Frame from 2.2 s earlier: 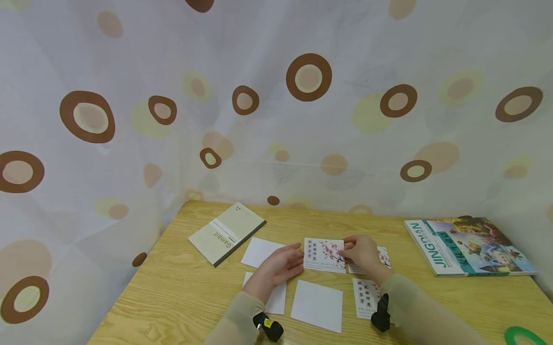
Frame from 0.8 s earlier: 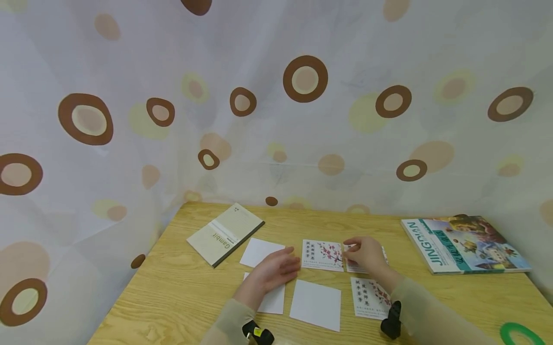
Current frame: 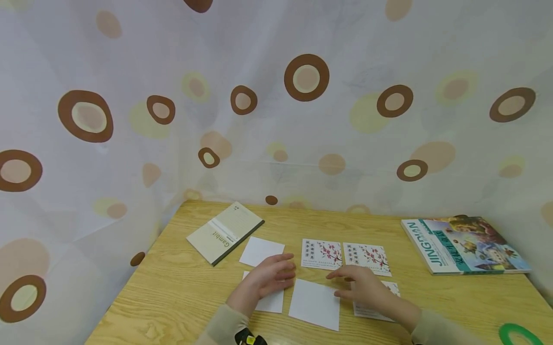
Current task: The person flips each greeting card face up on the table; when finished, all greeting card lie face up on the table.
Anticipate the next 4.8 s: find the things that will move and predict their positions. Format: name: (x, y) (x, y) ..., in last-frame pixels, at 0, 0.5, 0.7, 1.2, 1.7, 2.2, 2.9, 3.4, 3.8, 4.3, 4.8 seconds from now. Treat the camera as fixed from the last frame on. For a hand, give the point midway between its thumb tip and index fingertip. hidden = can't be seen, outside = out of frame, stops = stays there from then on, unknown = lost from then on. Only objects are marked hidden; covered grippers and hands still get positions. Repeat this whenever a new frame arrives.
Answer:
carnation greeting card: (314, 304) (314, 304) (314, 304) (315, 304) (315, 302) (316, 301) (317, 299) (317, 296) (318, 292) (319, 286) (323, 279)
left hand: (299, 256) (297, 262) (296, 262) (295, 262) (299, 266) (301, 268) (302, 269) (303, 270) (303, 271) (304, 268) (305, 266)
right hand: (334, 282) (331, 310) (333, 313) (333, 315) (332, 315) (334, 315) (336, 313) (337, 308) (339, 302) (344, 291) (347, 276)

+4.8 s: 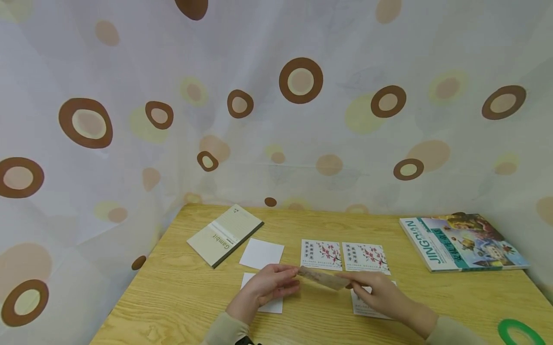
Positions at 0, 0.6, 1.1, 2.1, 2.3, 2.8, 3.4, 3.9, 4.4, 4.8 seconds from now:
right hand: (346, 275) (349, 264) (349, 260) (348, 257) (348, 256) (349, 259) (349, 264) (345, 268) stops

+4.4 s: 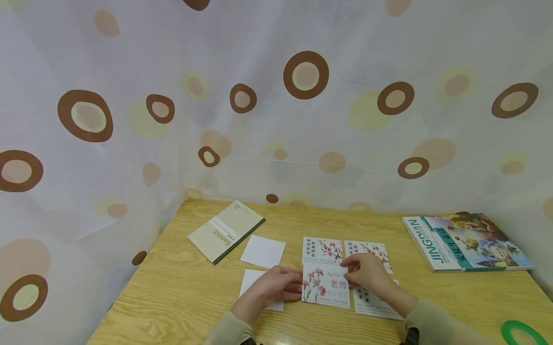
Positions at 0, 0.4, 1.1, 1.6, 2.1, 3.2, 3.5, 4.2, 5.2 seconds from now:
left hand: (308, 271) (308, 273) (307, 271) (306, 269) (298, 262) (251, 245) stops
right hand: (346, 269) (346, 271) (345, 273) (345, 273) (345, 266) (307, 249) (295, 247) (280, 256) (276, 261)

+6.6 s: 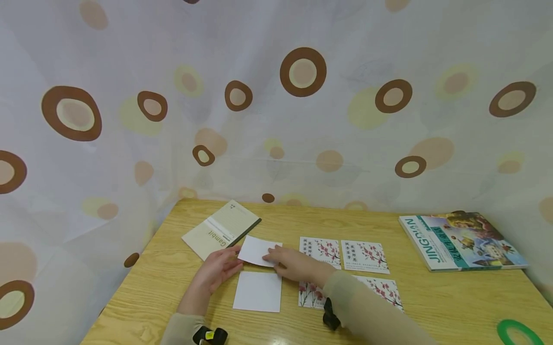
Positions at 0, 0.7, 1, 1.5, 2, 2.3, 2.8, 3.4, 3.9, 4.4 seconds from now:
plum blossom greeting card: (259, 251) (259, 249) (258, 249) (260, 248) (263, 248) (263, 248) (264, 248) (267, 245) (270, 244) (273, 245)
right hand: (275, 259) (276, 256) (276, 254) (279, 246) (283, 240) (285, 237) (288, 233) (292, 231) stops

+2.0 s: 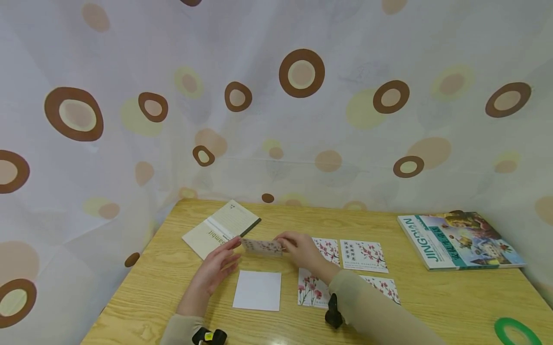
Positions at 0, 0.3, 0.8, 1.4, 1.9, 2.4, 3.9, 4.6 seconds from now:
plum blossom greeting card: (263, 247) (262, 248) (264, 247) (267, 245) (270, 243) (272, 245) (274, 247) (275, 249)
left hand: (245, 241) (246, 241) (247, 240) (251, 241) (254, 243) stops
right hand: (282, 239) (284, 236) (287, 232) (291, 231) (293, 229) (295, 231) (296, 237) (297, 238)

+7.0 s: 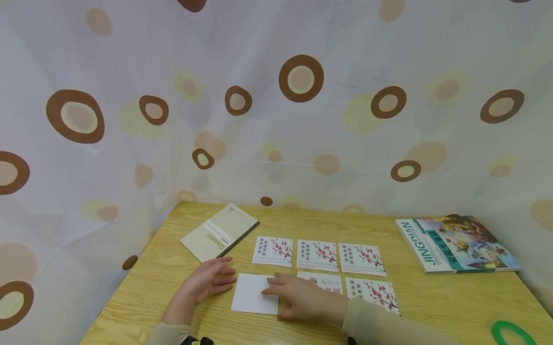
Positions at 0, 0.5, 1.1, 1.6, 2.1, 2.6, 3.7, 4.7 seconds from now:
white-backed greeting card: (256, 293) (257, 294) (258, 293) (259, 292) (259, 290) (258, 286) (257, 278) (265, 276)
left hand: (238, 258) (239, 259) (242, 260) (244, 260) (244, 261) (246, 263) (249, 261) (252, 261)
right hand: (276, 299) (275, 301) (275, 300) (276, 299) (279, 299) (278, 291) (280, 279) (286, 270)

